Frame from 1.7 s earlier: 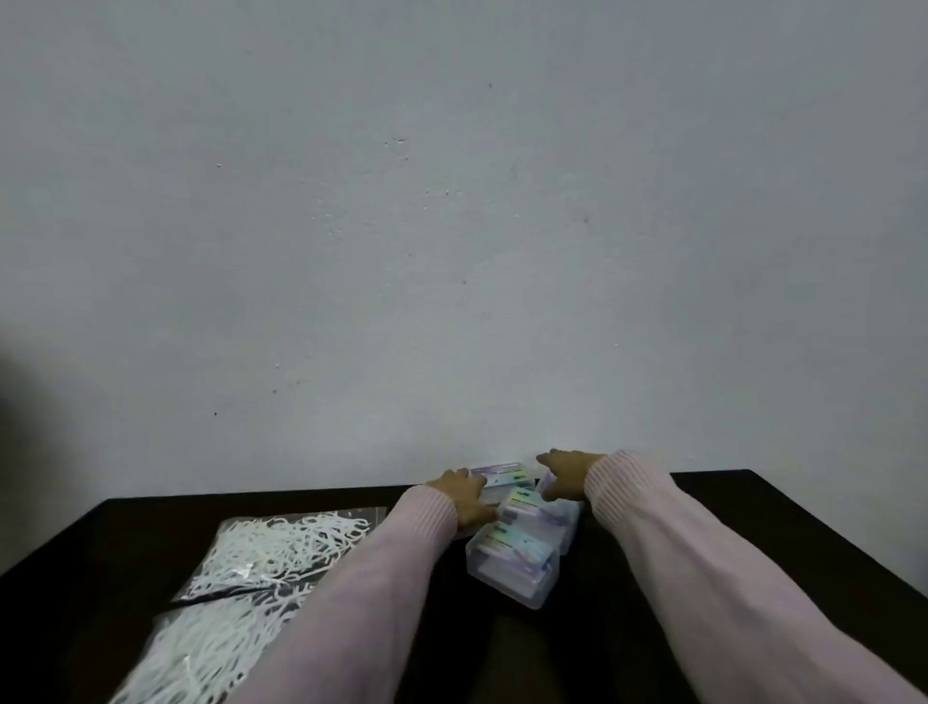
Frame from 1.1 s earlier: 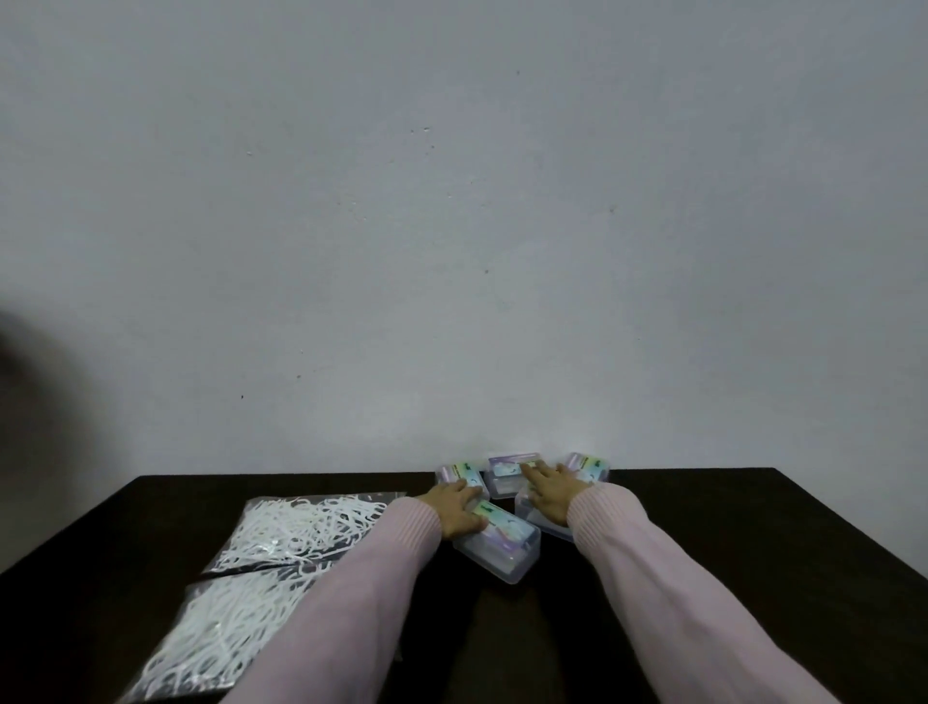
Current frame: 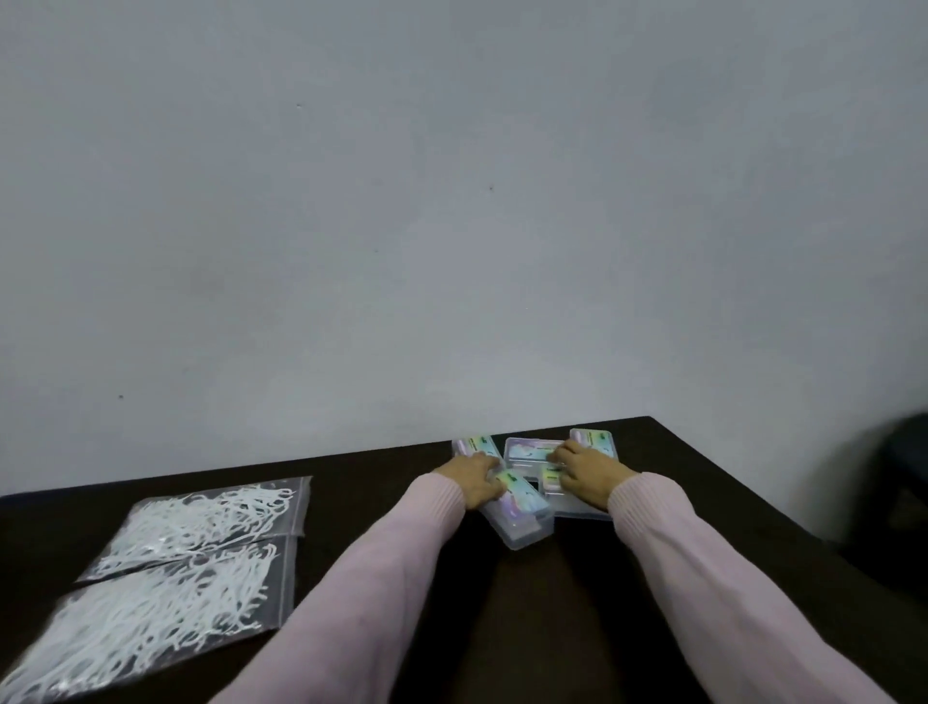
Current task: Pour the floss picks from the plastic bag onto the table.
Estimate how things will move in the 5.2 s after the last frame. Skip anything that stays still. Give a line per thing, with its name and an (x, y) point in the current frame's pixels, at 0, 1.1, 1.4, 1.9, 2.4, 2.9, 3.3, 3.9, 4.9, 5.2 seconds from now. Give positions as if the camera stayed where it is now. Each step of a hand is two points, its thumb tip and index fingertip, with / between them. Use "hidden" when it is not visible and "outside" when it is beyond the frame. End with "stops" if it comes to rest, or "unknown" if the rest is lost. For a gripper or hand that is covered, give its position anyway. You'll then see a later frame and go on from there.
clear bag of floss picks: (152, 617) (152, 617) (152, 617) (152, 617) (232, 594) (76, 653) outside outside (319, 502) (319, 503)
clear bag of floss picks: (200, 525) (200, 525) (200, 525) (200, 525) (223, 514) (65, 562) outside stops
clear plastic box with pastel label: (518, 508) (617, 526) stops
clear plastic box with pastel label: (574, 494) (671, 519) (700, 510) stops
clear plastic box with pastel label: (476, 451) (547, 467) (567, 472) stops
clear plastic box with pastel label: (534, 454) (618, 470) (649, 470) stops
clear plastic box with pastel label: (593, 446) (684, 451) stops
left hand: (504, 484)/(500, 456) (603, 478)/(589, 456) (525, 476)/(521, 454) (316, 520)/(322, 497) (179, 559)/(179, 527) outside outside outside (377, 491)/(381, 482) (399, 503)/(391, 485)
right hand: (556, 467)/(545, 450) (645, 482)/(628, 473) (576, 478)/(559, 468) (391, 524)/(373, 508) (257, 553)/(260, 516) (99, 600)/(102, 570) outside (24, 617)/(49, 606) (391, 476)/(376, 478) (391, 495)/(372, 496)

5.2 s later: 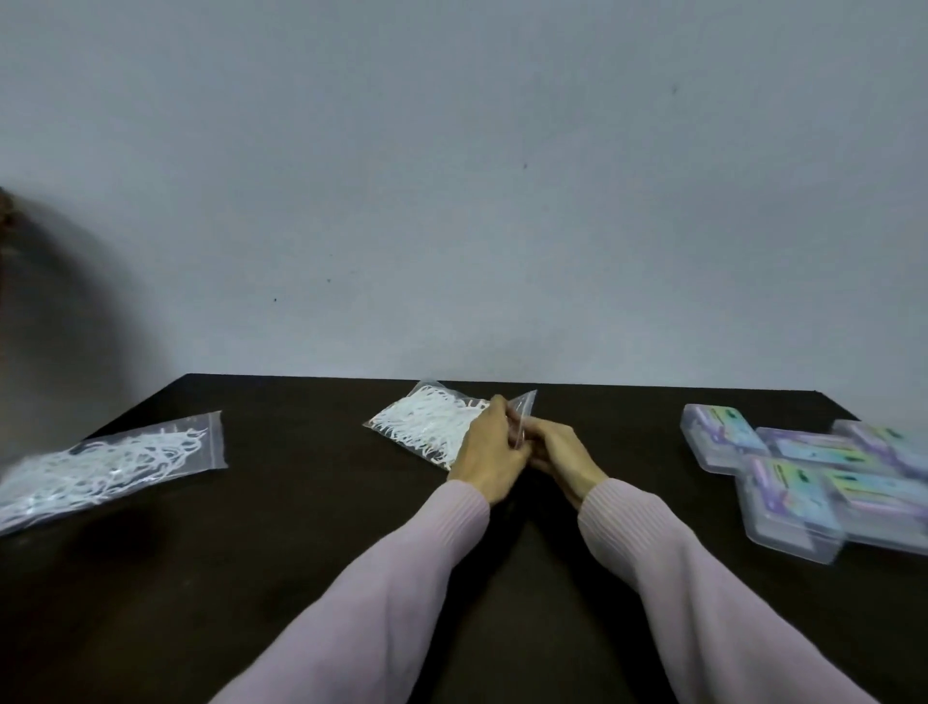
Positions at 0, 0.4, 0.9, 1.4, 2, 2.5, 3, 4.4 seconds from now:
clear bag of floss picks: (442, 424) (440, 425) (444, 421) (443, 422) (446, 422) (484, 426) (492, 423) (500, 419)
left hand: (525, 437)/(519, 417) (517, 430)/(519, 427) (515, 425)/(521, 422) (516, 418)/(513, 431) (516, 416)/(503, 433) (480, 405)/(472, 426) (492, 397)/(502, 413) (505, 444)/(474, 382)
right hand: (518, 428)/(497, 426) (517, 421)/(511, 419) (509, 422)/(515, 432) (519, 425)/(514, 444) (517, 428)/(524, 452) (560, 425)/(564, 438) (563, 406)/(552, 411) (539, 424)/(550, 407)

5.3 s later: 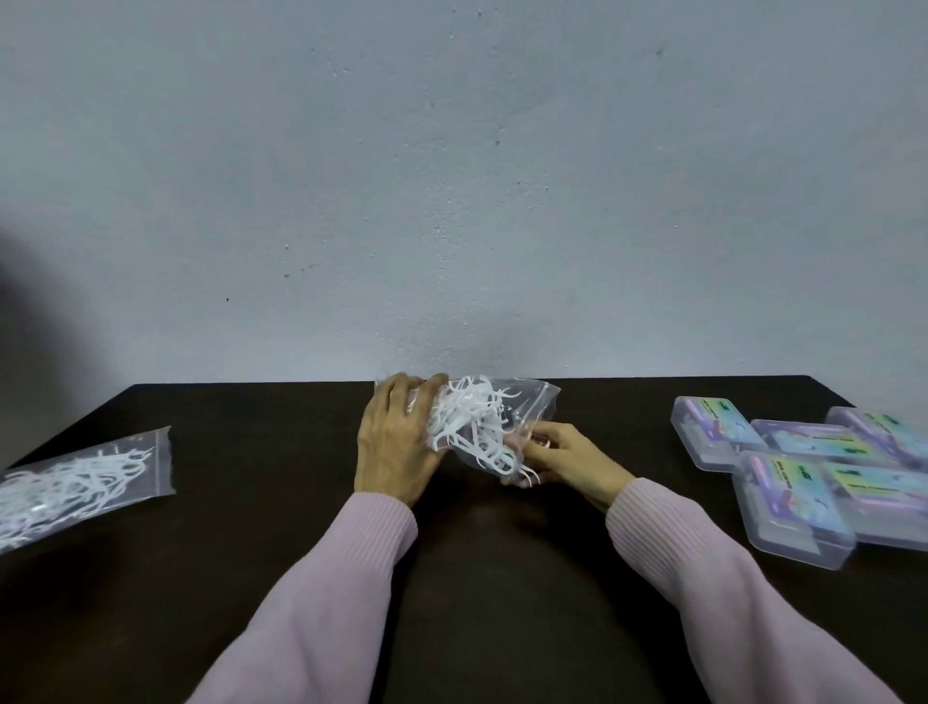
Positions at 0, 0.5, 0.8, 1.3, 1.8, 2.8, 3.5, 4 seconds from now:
clear bag of floss picks: (471, 420) (477, 419) (470, 416) (441, 397) (446, 392) (481, 398) (478, 415) (459, 404)
bunch of white floss picks: (508, 459) (516, 470) (527, 458) (523, 434) (514, 463) (498, 473) stops
left hand: (456, 434)/(434, 380) (453, 443)/(443, 378) (441, 445)/(432, 377) (411, 425)/(390, 368) (415, 420)/(394, 363) (418, 437)/(446, 361) (415, 427)/(454, 370) (420, 436)/(428, 366)
right hand: (501, 438)/(495, 441) (490, 461)/(492, 453) (506, 448)/(501, 451) (534, 449)/(525, 443) (540, 465)/(509, 436) (540, 399)/(525, 388) (491, 471)/(509, 465) (517, 442)/(517, 444)

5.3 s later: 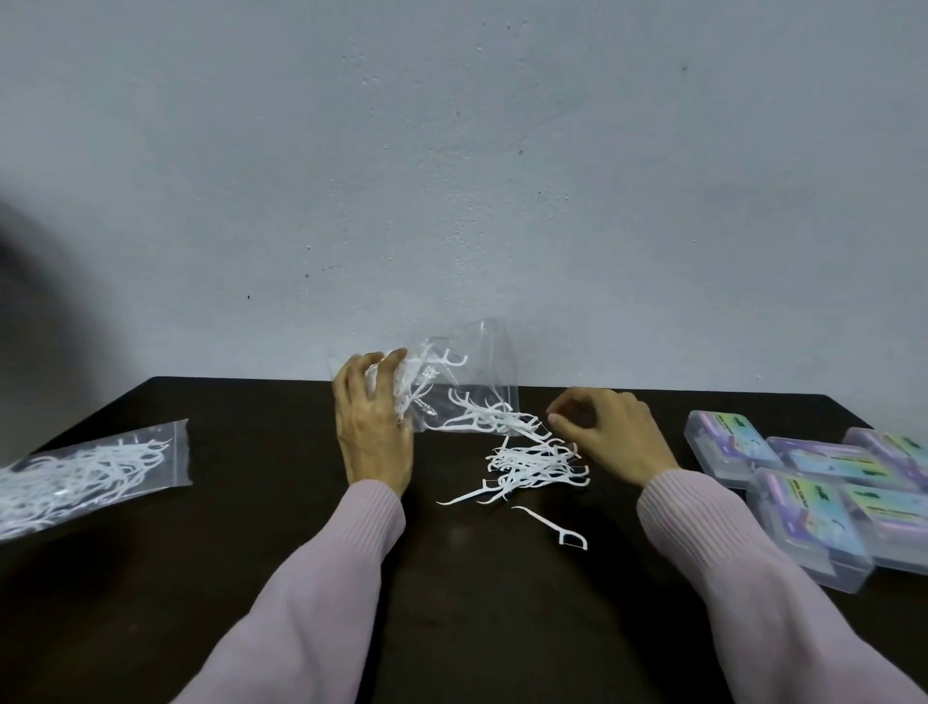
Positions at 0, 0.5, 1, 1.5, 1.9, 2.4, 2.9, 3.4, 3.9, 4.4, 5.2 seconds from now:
clear bag of floss picks: (442, 383) (481, 395) (494, 407) (447, 386) (451, 386) (457, 379) (490, 405) (500, 412) (507, 418) (489, 409) (433, 386)
bunch of white floss picks: (490, 418) (517, 439) (530, 462) (560, 432) (550, 451) (546, 468) (546, 468) hidden hidden hidden hidden
bunch of white floss picks: hidden hidden hidden hidden hidden hidden hidden hidden (516, 427) (526, 421) (552, 447)
left hand: (408, 420)/(401, 355) (429, 423)/(444, 355) (435, 423)/(463, 362) (397, 424)/(404, 358) (407, 425)/(406, 358) (421, 418)/(403, 361) (463, 447)/(450, 360) (426, 434)/(457, 374) (449, 426)/(468, 371) (430, 430)/(442, 371) (382, 418)/(379, 362)
right hand: (545, 414)/(546, 410) (522, 414)/(510, 413) (527, 475)/(529, 478) (549, 442)/(550, 447) (543, 465)/(529, 424) (548, 402)/(534, 400) (515, 421)/(517, 357) (505, 429)/(498, 386) (496, 448)/(494, 403) (524, 428)/(522, 415) (555, 462)/(544, 440)

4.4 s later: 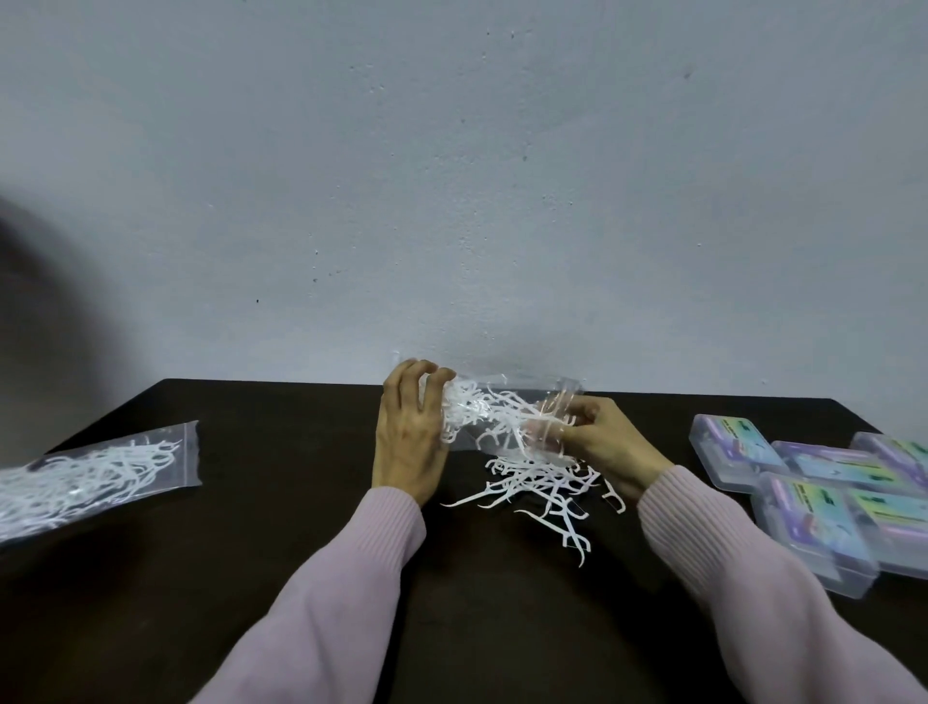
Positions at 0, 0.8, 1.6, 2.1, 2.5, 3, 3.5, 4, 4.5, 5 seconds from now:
clear bag of floss picks: (493, 412) (437, 389) (453, 383) (495, 400) (496, 397) (496, 404) (442, 385) (488, 399) (490, 395) (499, 403)
bunch of white floss picks: (529, 424) (556, 451) (551, 471) hidden hidden hidden hidden hidden hidden hidden
bunch of white floss picks: hidden hidden (485, 422) (513, 439) (521, 444) (528, 463) (537, 459) hidden hidden hidden
left hand: (435, 433)/(446, 374) (387, 421)/(384, 365) (420, 408)/(396, 366) (470, 419)/(454, 356) (434, 400)/(450, 355) (454, 416)/(452, 356) (388, 407)/(385, 349) (451, 416)/(431, 352) (470, 419)/(430, 356) (448, 430)/(447, 363)
right hand: (528, 431)/(526, 418) (559, 466)/(548, 443) (549, 436)/(531, 415) (516, 428)/(503, 413) (515, 451)/(517, 435) (506, 462)/(505, 458) (544, 461)/(545, 452) (518, 414)/(514, 374) (524, 415)/(524, 353) (526, 417)/(522, 358)

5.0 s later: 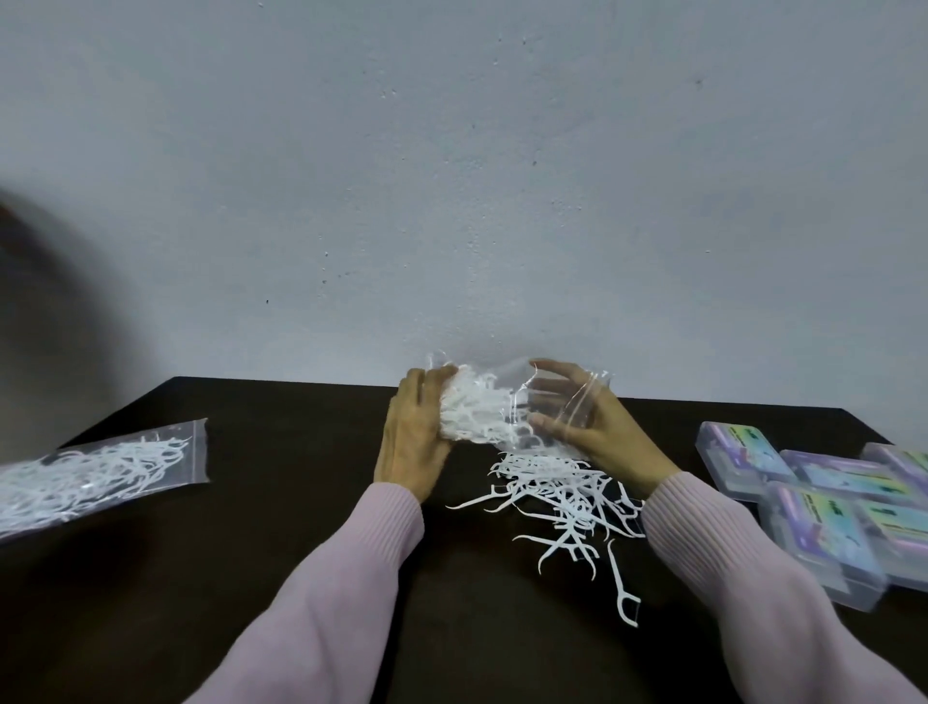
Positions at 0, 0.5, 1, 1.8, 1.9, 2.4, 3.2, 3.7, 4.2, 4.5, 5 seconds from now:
clear bag of floss picks: (505, 406) (514, 420) (484, 406) (498, 410) (489, 408) (425, 390) (462, 380) (501, 405) (477, 394) (457, 382) (495, 397)
bunch of white floss picks: hidden (518, 425) (513, 413) (522, 417) (520, 414) (529, 415) (546, 467) hidden hidden hidden hidden
bunch of white floss picks: hidden hidden hidden hidden hidden hidden hidden (531, 434) (535, 451) (544, 468) (544, 468)
left hand: (453, 432)/(453, 365) (497, 442)/(482, 360) (452, 434)/(438, 368) (454, 439)/(454, 376) (445, 437)/(444, 376) (398, 412)/(378, 370) (435, 395)/(415, 352) (452, 429)/(454, 358) (421, 424)/(422, 351) (420, 410)/(399, 349) (447, 429)/(440, 346)
right hand: (532, 421)/(529, 362) (512, 436)/(507, 405) (531, 419)/(532, 404) (533, 416)/(533, 401) (539, 410)/(541, 397) (561, 421)/(559, 411) (534, 405)/(530, 406) (519, 437)/(519, 412) (535, 456)/(530, 447) (542, 451)/(528, 433) (535, 411)/(534, 365)

